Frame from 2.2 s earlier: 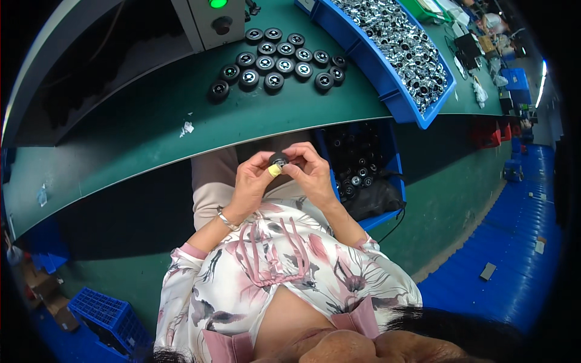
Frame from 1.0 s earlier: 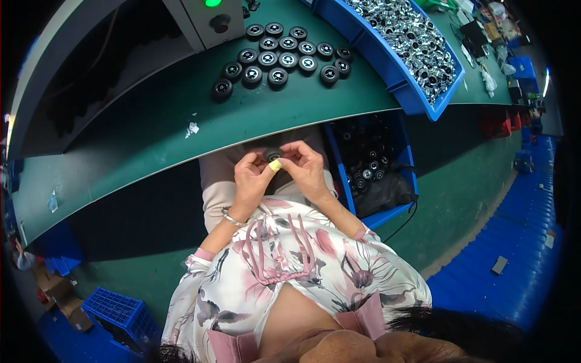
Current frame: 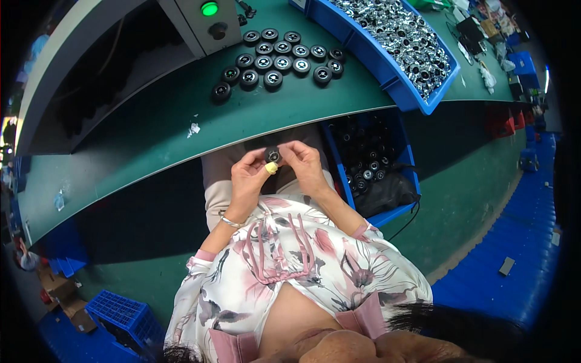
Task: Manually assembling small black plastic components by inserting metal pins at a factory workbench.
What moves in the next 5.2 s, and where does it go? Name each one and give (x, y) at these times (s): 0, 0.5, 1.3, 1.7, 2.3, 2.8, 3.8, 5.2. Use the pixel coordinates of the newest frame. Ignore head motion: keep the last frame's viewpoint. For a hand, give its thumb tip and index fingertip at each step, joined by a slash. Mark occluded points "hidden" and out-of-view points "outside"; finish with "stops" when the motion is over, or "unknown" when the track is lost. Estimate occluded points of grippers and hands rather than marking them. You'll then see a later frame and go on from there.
left hand: (272, 162)/(270, 150) (267, 166)/(266, 162) (264, 163)/(263, 154) (268, 162)/(268, 153) (265, 162)/(266, 155) (272, 164)/(279, 158) (269, 150)/(274, 145) (272, 154)/(278, 150)
right hand: (280, 153)/(275, 151) (275, 167)/(274, 159) (273, 161)/(270, 155) (276, 150)/(271, 151) (279, 156)/(274, 146) (281, 170)/(279, 148) (281, 158)/(282, 147) (284, 158)/(287, 138)

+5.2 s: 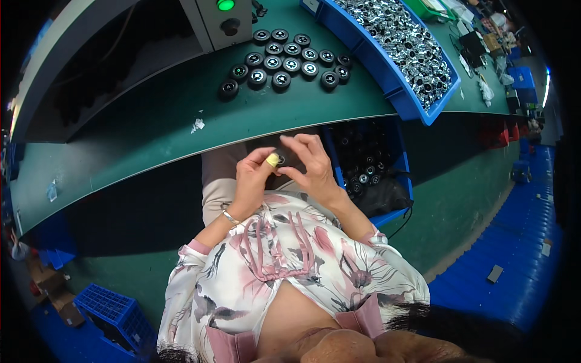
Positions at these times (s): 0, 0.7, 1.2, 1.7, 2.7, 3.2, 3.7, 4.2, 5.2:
black plastic wheel: (279, 159) (306, 151) (298, 152) (291, 156) (329, 112) (297, 105) stops
blue bin of metal inserts: (392, 50) (392, 50) (392, 50) (392, 50) (392, 50) (392, 50) (392, 50) (388, 30) (396, 33)
cluster of black plastic wheels: (287, 62) (287, 62) (287, 62) (287, 62) (287, 62) (299, 56) (313, 55) (320, 52) (304, 55)
left hand: (274, 155)/(279, 151) (301, 165)/(304, 134) (297, 163)/(301, 139) (286, 156)/(290, 147) (256, 136)/(243, 94) (282, 87)/(274, 43) (303, 76)/(295, 34) (313, 78)/(310, 33) (331, 23)/(326, 8)
right hand: (286, 160)/(289, 140) (327, 152)/(297, 144) (309, 148)/(300, 141) (300, 153)/(295, 153) (317, 120)/(325, 103) (290, 115)/(301, 95) (354, 64)/(370, 50) (360, 48)/(375, 44) (363, 46)/(375, 40)

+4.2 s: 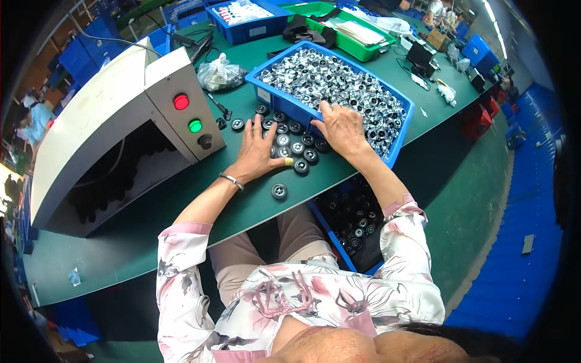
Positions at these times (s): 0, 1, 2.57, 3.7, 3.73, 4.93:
black plastic wheel: (280, 191) (280, 191) (280, 191) hidden hidden (251, 146)
cluster of black plastic wheels: (285, 139) (276, 140) (275, 126) (289, 127) stops
left hand: (286, 162)/(273, 123) (291, 104)/(284, 90) (263, 135)/(257, 112) (264, 192)/(266, 161) (264, 193)/(268, 163) (254, 137)/(255, 140)
right hand: (316, 124)/(327, 114) (320, 118)/(328, 108) (273, 114)/(269, 105) (308, 143)/(308, 122) (306, 149)/(308, 126) (318, 102)/(321, 97)

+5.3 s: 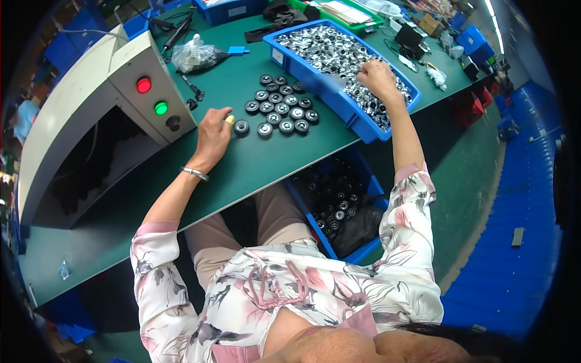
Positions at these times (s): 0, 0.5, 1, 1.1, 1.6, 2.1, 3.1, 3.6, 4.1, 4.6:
small chrome metal insert: hidden (348, 67) (274, 117) (272, 118) (285, 110) (293, 112) (308, 116) hidden hidden hidden
left hand: (227, 120)/(230, 112) (198, 179)/(202, 170) (231, 198)/(237, 190) (232, 197)/(239, 190) (234, 194)/(243, 188) (237, 197)/(248, 190) (251, 200)/(258, 193) (252, 207)/(261, 200) (253, 209)/(261, 202) (255, 211)/(263, 205)
right hand: (363, 75)/(364, 71) (344, 67)/(350, 67) (270, 137)/(272, 123) (267, 134)/(271, 123) (281, 116)/(284, 109) (276, 111)/(283, 110) (302, 117)/(305, 113) (303, 126)/(310, 122) (318, 115)/(322, 111) (315, 124)/(318, 113)

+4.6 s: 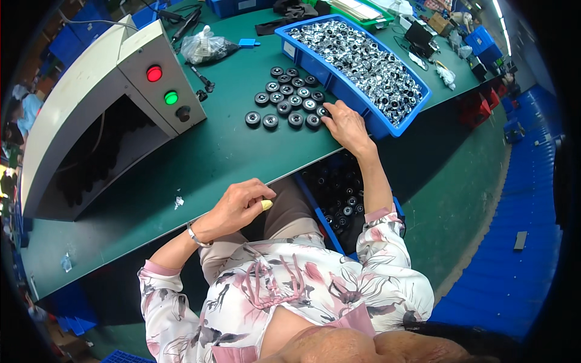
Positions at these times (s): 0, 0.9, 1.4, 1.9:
left hand: (264, 204)/(272, 197) (264, 209)/(272, 202) (257, 214)/(266, 206) (152, 129)/(151, 120)
right hand: (325, 117)/(329, 107) (303, 109)/(316, 103) (316, 96)/(324, 100) (264, 165)/(257, 158)

